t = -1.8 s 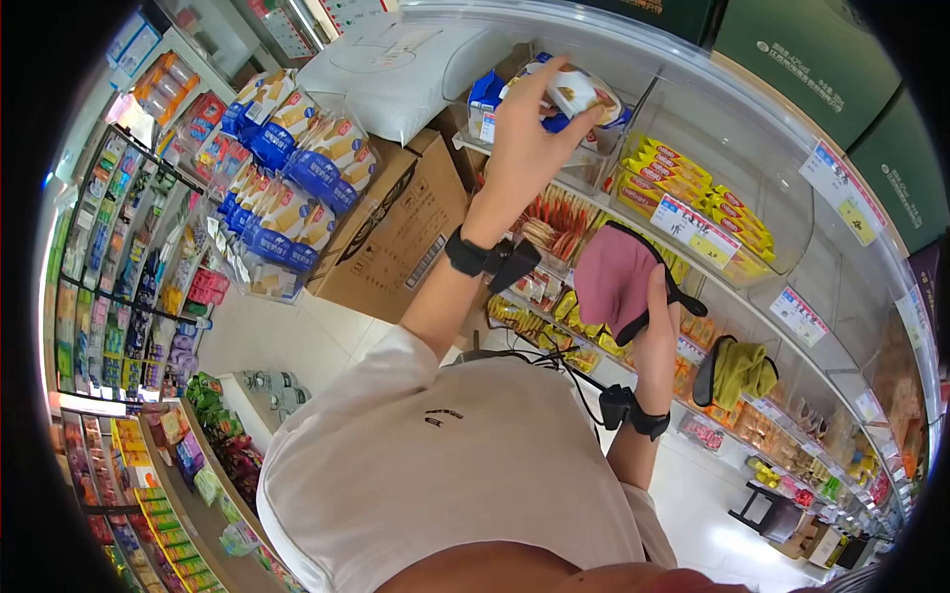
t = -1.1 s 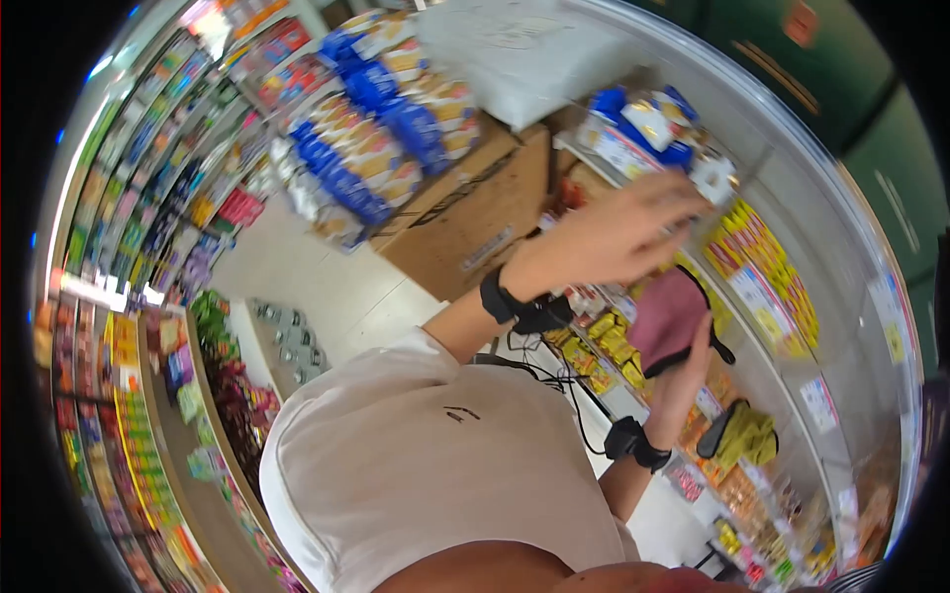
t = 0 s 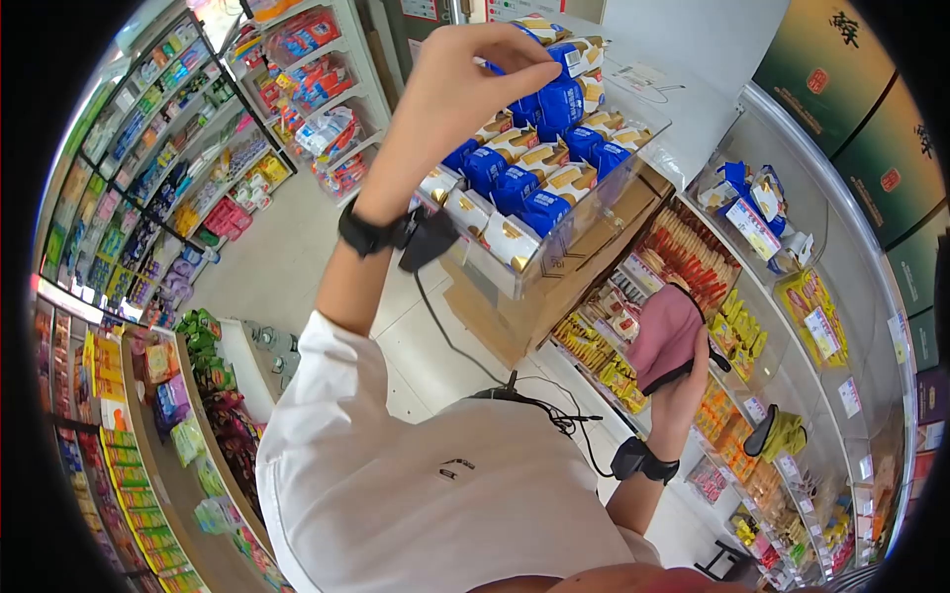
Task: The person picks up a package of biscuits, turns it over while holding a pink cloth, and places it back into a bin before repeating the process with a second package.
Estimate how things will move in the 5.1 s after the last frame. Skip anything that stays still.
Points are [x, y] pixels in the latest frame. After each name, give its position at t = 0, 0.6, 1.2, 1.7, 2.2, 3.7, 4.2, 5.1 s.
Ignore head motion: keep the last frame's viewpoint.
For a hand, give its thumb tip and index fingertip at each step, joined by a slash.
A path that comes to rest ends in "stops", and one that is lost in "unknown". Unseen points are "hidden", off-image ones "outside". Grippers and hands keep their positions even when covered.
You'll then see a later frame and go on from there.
pink cloth with black trim: [667, 337] [705, 356] [792, 290] [761, 372] [764, 374] [765, 381] [781, 384] [818, 411]
blue and white biscuit package: [520, 42] [537, 42] [660, 270] [679, 306] [684, 311] [707, 328] [689, 324] [707, 326]
left hand: [551, 74]/[542, 65] [559, 24]/[547, 12] [721, 289]/[725, 264] [753, 319]/[753, 302] [750, 314]/[752, 297] [723, 382]/[741, 315] [745, 366]/[750, 310] [729, 378]/[758, 318]
right hand: [706, 331]/[684, 310] [741, 354]/[720, 330] [781, 338]/[800, 295] [722, 387]/[751, 340] [718, 389]/[772, 350] [796, 373]/[768, 352] [781, 376]/[775, 374] [819, 404]/[815, 390]

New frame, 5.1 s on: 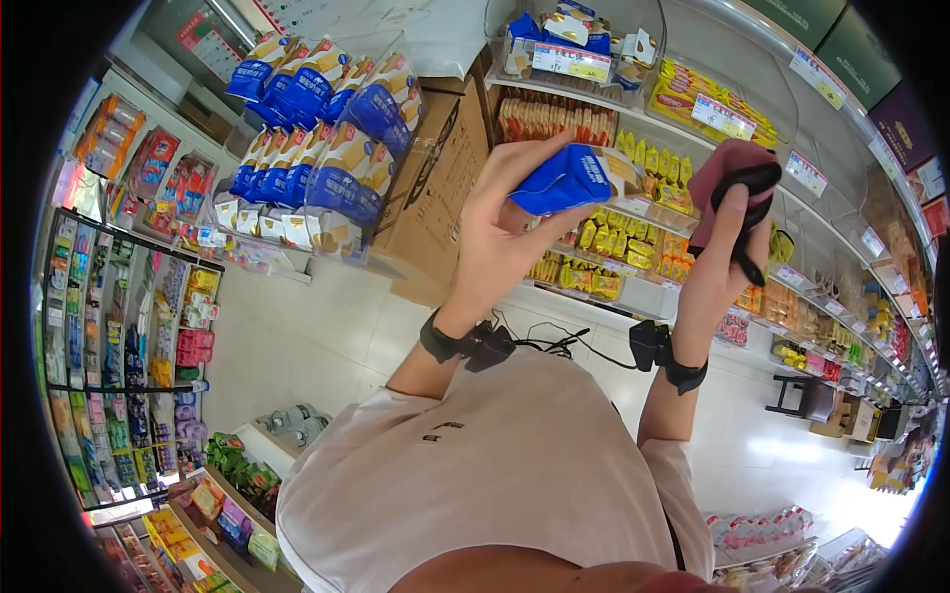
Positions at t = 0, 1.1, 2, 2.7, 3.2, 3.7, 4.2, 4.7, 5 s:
pink cloth with black trim: [732, 193] [579, 156] [485, 198] [585, 153] [674, 143] [650, 96] [629, 115] [531, 116] [507, 166]
blue and white biscuit package: [579, 179] [570, 177] [451, 172] [495, 135] [605, 126] [634, 152] [573, 154] [507, 148] [500, 110]
left hand: [580, 215]/[556, 132] [568, 214]/[548, 144] [442, 217]/[411, 157] [473, 148]/[475, 125] [574, 106]/[595, 109] [619, 183]/[644, 132] [596, 220]/[549, 101] [532, 198]/[490, 102] [506, 161]/[474, 80]
right hand: [722, 182]/[712, 171] [581, 180]/[582, 128] [478, 173]/[478, 158] [578, 124]/[569, 123] [671, 123]/[657, 114] [661, 139]/[646, 105] [617, 135]/[616, 115] [517, 141]/[525, 104] [525, 195]/[502, 154]

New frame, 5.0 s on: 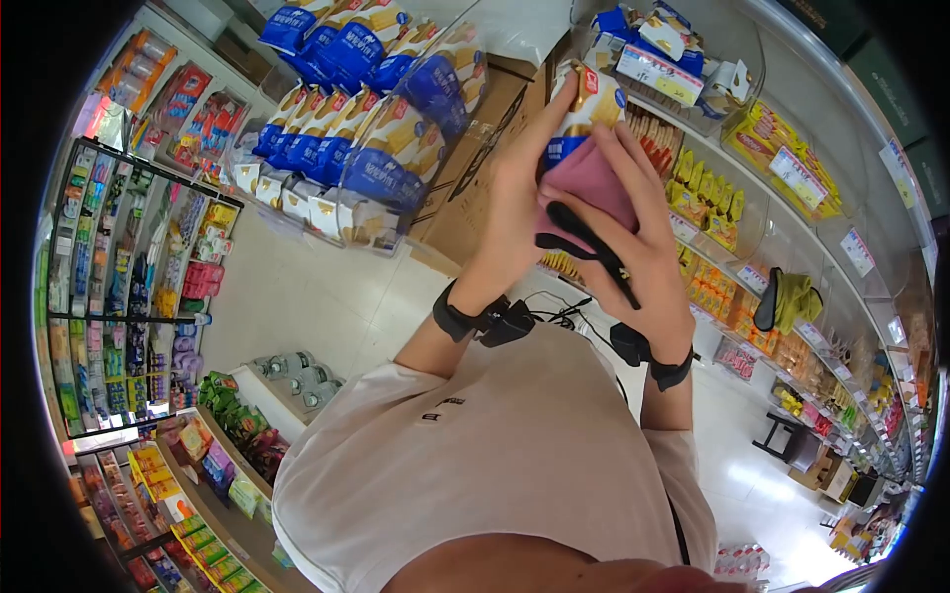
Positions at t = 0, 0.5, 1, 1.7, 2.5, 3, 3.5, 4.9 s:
pink cloth with black trim: [588, 200] [698, 216] [751, 211] [764, 217] [601, 187] [560, 221] [605, 213] [736, 196]
blue and white biscuit package: [585, 122] [721, 164] [749, 139] [633, 8] stops
blue and white biscuit package: [302, 16] [302, 16] [302, 16] [302, 16] [302, 16] [302, 13] [253, 19] [635, 208]
left hand: [581, 185]/[567, 83] [729, 224]/[717, 130] [745, 171]/[738, 114] [658, 10]/outside [231, 160]/[237, 147] [283, 24]/[260, 29] [229, 53]/[199, 27] [631, 262]/[624, 186]
right hand: [600, 236]/[587, 186] [741, 200]/[714, 174] [740, 206]/[736, 177] [765, 215]/[755, 195] [601, 174]/[606, 150] [559, 210]/[579, 185] [621, 199]/[625, 175] [719, 175]/[719, 155]

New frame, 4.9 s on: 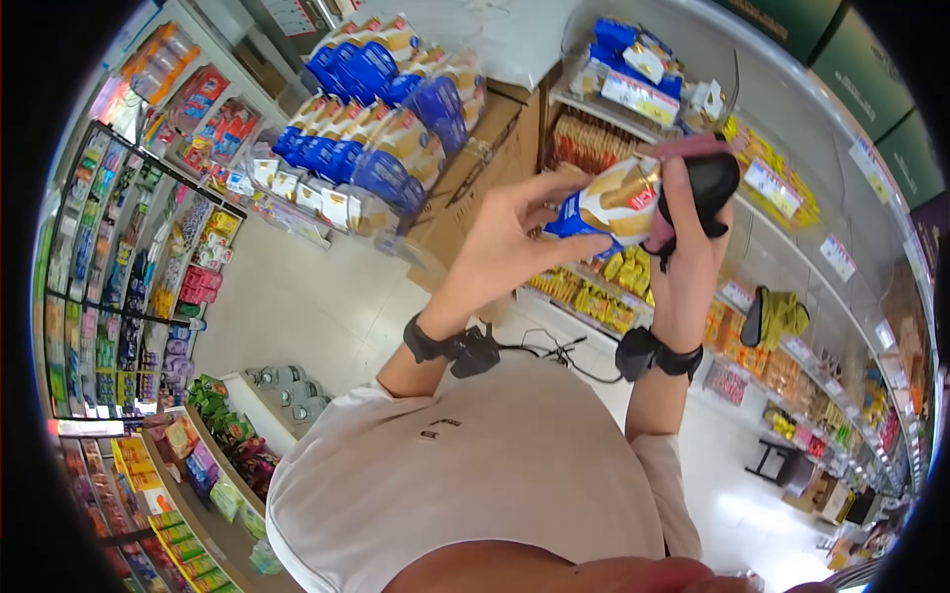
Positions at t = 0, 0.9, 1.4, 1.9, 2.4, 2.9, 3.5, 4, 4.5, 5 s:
pink cloth with black trim: [693, 185] [659, 192] [640, 230] [618, 213] [663, 231] [651, 246] [650, 268] [692, 203] [666, 201] [596, 182]
blue and white biscuit package: [609, 208] [608, 188] [602, 193] [609, 157] [633, 149] [631, 163] [615, 176] [635, 192] [613, 175] [585, 138]
left hand: [601, 248]/[596, 184] [604, 245]/[592, 184] [599, 206]/[603, 187] [582, 158]/[609, 161] [610, 157]/[632, 149] [604, 162]/[628, 158] [611, 177]/[608, 147] [615, 167]/[638, 149] [570, 140]/[616, 136] [529, 140]/[569, 123]
right hand: [674, 165]/[677, 153] [653, 188]/[644, 167] [638, 206]/[624, 207] [609, 241]/[614, 182] [680, 225]/[671, 198] [630, 232]/[661, 214] [636, 263]/[662, 233] [685, 201]/[685, 165] [654, 213]/[644, 192] [580, 222]/[581, 170]

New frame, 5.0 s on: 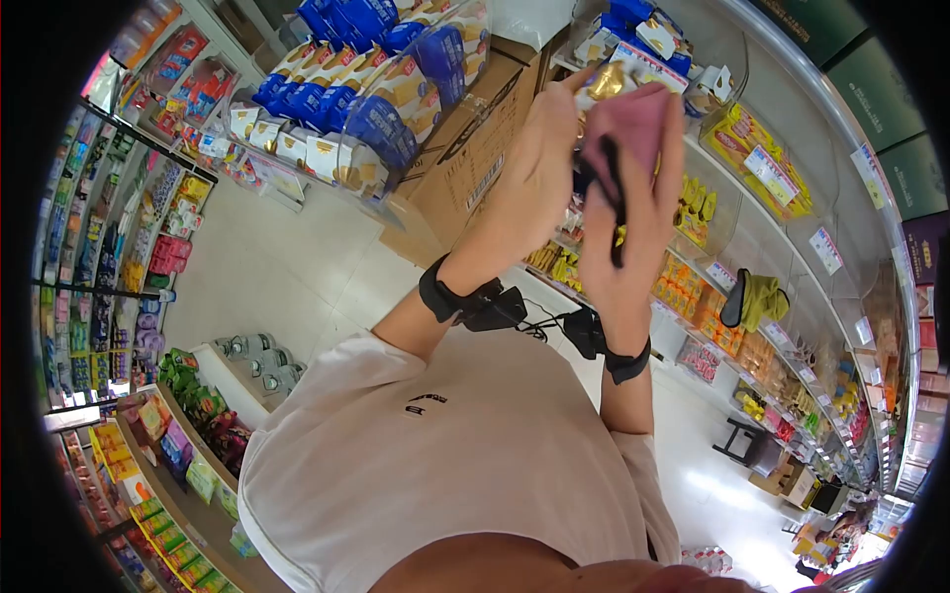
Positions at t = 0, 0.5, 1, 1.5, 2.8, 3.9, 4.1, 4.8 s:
pink cloth with black trim: [623, 145] [653, 130] [554, 162] [582, 179] [787, 192] [665, 164] [634, 160] [525, 147]
blue and white biscuit package: [606, 101] [606, 145] [504, 101] [549, 134] [709, 78] [696, 52] stops
left hand: [558, 93]/[591, 84] [591, 131]/[599, 124] [452, 92]/[463, 58] [545, 159]/[538, 115] [734, 82]/[719, 52] [803, 180]/[797, 167] [747, 180]/[740, 162] [274, 9]/[284, 4]
right hand: [602, 185]/[610, 131] [663, 138]/[669, 94] [544, 192]/[540, 154] [545, 176]/[557, 157] [796, 187]/[791, 183] [729, 158]/[721, 162] [650, 146]/[646, 151] [561, 127]/[544, 116]

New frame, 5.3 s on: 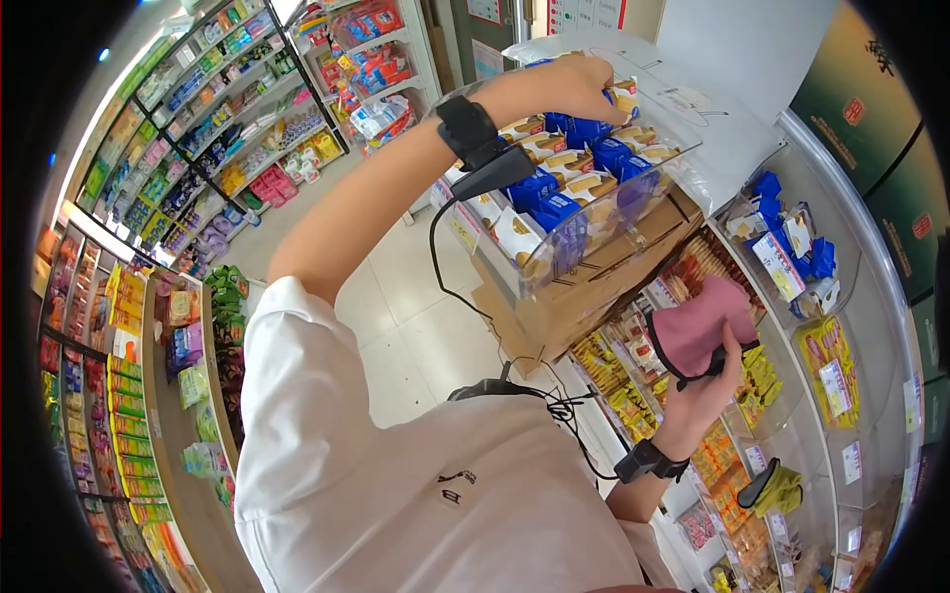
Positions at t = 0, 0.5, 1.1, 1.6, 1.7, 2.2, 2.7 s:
pink cloth with black trim: [701, 329] [706, 322] [774, 345] [767, 386] [772, 389] [742, 346] [706, 376]
blue and white biscuit package: [601, 110] [643, 80] [706, 317] [714, 357] [717, 354] [705, 330] [728, 318]
left hand: [622, 118]/[601, 84] [634, 90]/[632, 56] [686, 352]/[714, 288] [699, 376]/[726, 325] [705, 370]/[726, 314] [721, 360]/[729, 306] [718, 311]/[729, 301]
right hand: [730, 334]/[723, 314] [740, 335]/[730, 315] [784, 333]/[770, 303] [776, 364]/[771, 358] [802, 375]/[793, 366] [722, 359]/[749, 321] [671, 402]/[685, 367]

